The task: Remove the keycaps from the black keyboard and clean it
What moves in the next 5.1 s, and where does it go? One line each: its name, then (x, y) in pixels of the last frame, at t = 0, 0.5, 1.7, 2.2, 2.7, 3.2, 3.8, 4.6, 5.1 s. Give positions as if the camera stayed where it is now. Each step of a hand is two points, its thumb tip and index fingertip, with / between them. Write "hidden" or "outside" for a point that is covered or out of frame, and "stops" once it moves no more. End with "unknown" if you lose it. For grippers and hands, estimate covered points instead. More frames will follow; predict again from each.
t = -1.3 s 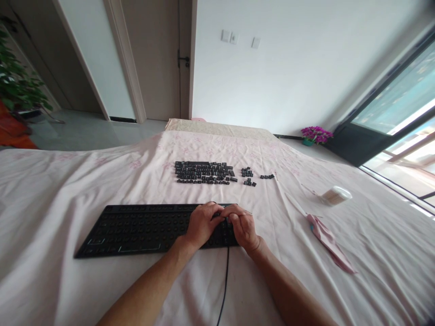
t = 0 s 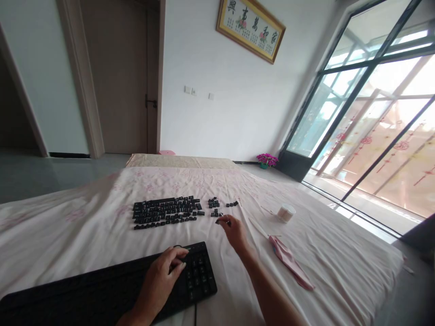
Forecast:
small metal keycap puller: hidden hidden (201, 239) (201, 238) (187, 254) hidden hidden (191, 250) (197, 248)
small black keycap: (218, 222) (230, 207) stops
left hand: (182, 263)/(187, 254) (183, 264)/(190, 259) (181, 265)/(188, 260) (182, 264)/(188, 260) (182, 263)/(186, 263) (188, 266)/(190, 262) (194, 258)/(189, 266) (190, 259)/(191, 258) (191, 257)/(191, 247)
right hand: (221, 222)/(219, 221) (233, 207)/(231, 207) (202, 227)/(195, 229) (194, 247)/(189, 252) (189, 253)/(189, 263) (190, 254)/(190, 260) (191, 257)/(190, 266) (187, 249)/(186, 260) (196, 250)/(190, 262)

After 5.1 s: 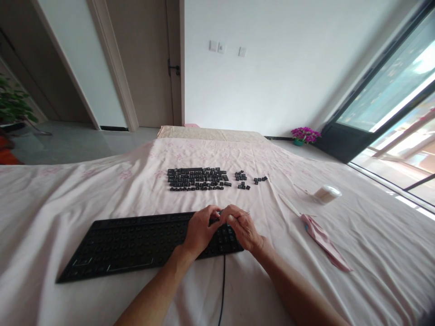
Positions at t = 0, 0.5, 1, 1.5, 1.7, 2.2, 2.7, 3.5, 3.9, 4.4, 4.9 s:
small metal keycap puller: (230, 215) (245, 209) (227, 209) hidden hidden hidden hidden (263, 181) (245, 205) (234, 213) (235, 216)
small black keycap: hidden (218, 216) (217, 215) (235, 204) (256, 188) (264, 184) (262, 183) stops
left hand: (222, 220)/(221, 212) (215, 219)/(219, 214) (216, 218)/(216, 208) (216, 219)/(217, 205) (216, 220)/(219, 210) (219, 222)/(222, 218) (219, 222)/(223, 219) stops
right hand: (229, 216)/(223, 225) (238, 207)/(229, 213) (221, 216)/(219, 212) (238, 206)/(237, 204) (258, 190)/(257, 188) (266, 184)/(264, 182) (264, 183)/(262, 181) (263, 180)/(251, 189) (235, 213)/(233, 213) (229, 217)/(227, 220) (233, 216)/(231, 220)

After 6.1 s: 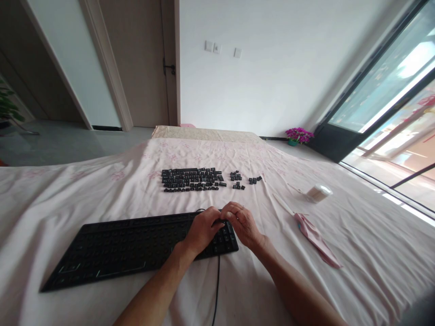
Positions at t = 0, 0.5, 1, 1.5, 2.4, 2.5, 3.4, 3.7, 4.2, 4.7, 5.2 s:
small metal keycap puller: hidden (228, 213) (224, 209) hidden hidden hidden (267, 189) (250, 211) (239, 221) (235, 227) hidden
small black keycap: hidden hidden (219, 216) (244, 199) (261, 182) stops
left hand: (224, 223)/(224, 221) (219, 223)/(222, 212) (219, 220)/(218, 206) (217, 218)/(220, 213) (219, 217)/(222, 216) (219, 217)/(222, 216) (217, 218)/(222, 216) (217, 219)/(222, 218) stops
right hand: (227, 211)/(223, 219) (233, 208)/(223, 209) (223, 217)/(221, 215) (246, 198)/(245, 198) (264, 183)/(262, 181) (264, 183)/(261, 181) (264, 180)/(257, 188) (247, 198)/(241, 203) (241, 215)/(237, 218) (230, 226)/(225, 231) (227, 227)/(222, 232)

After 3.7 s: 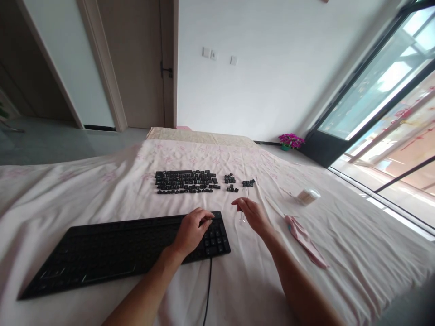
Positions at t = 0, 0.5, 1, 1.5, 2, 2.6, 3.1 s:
small metal keycap puller: (243, 213) (232, 223) (227, 228) hidden hidden hidden (232, 221)
left hand: (210, 221)/(215, 219) (211, 221)/(215, 220) (210, 221)/(215, 221) (211, 223)/(215, 222) (218, 228)/(219, 227) (227, 227)/(225, 229) (225, 221)/(223, 226)
right hand: (240, 200)/(233, 205) (234, 217)/(229, 219) (222, 227)/(217, 232) (219, 228)/(214, 233) (220, 224)/(216, 228) (224, 222)/(220, 230) (230, 218)/(224, 227)

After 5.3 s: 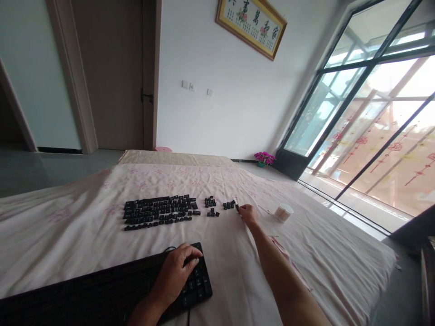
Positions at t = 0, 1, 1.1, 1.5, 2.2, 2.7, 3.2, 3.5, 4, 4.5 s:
small metal keycap puller: hidden hidden hidden hidden hidden (206, 233) (184, 266) hidden hidden hidden
left hand: (197, 259)/(203, 259) (196, 259)/(203, 259) (196, 259)/(203, 260) (196, 259)/(203, 260) (198, 256)/(202, 257) (171, 257)/(177, 255) (170, 264)/(177, 262) (169, 266)/(177, 265) (170, 267)/(177, 267) (175, 271)/(178, 273)
right hand: (240, 209)/(240, 211) (241, 209)/(242, 208) (241, 208)/(242, 208) (240, 208)/(240, 208) (245, 196)/(240, 205) (199, 235)/(195, 235) (186, 261)/(180, 269) (178, 271)/(171, 280) (181, 267)/(175, 278) (183, 261)/(178, 274)

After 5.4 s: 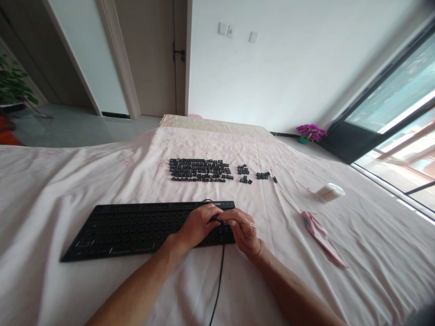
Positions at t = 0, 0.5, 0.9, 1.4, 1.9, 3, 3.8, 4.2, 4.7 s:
black keyboard: (155, 228) (155, 228) (155, 228) (155, 228) (155, 228) (155, 228) (177, 225) (177, 223) (172, 225)
small metal keycap puller: (239, 223) (222, 213) (224, 215) (244, 205) hidden hidden hidden hidden hidden
small black keycap: hidden hidden (219, 212) (235, 201) (263, 184) stops
left hand: (226, 223)/(224, 220) (215, 217)/(221, 202) (217, 212)/(217, 200) (216, 212)/(218, 203) (217, 214)/(222, 211) (177, 192)/(180, 189) (124, 211)/(135, 203) (131, 207)/(137, 201) (224, 204)/(229, 200)
right hand: (231, 218)/(220, 220) (225, 214)/(221, 211) (223, 216)/(221, 215) (239, 204)/(237, 202) (265, 184)/(264, 183) (255, 198)/(255, 206) (240, 202)/(239, 208) (257, 197)/(251, 194) (255, 197)/(250, 201)

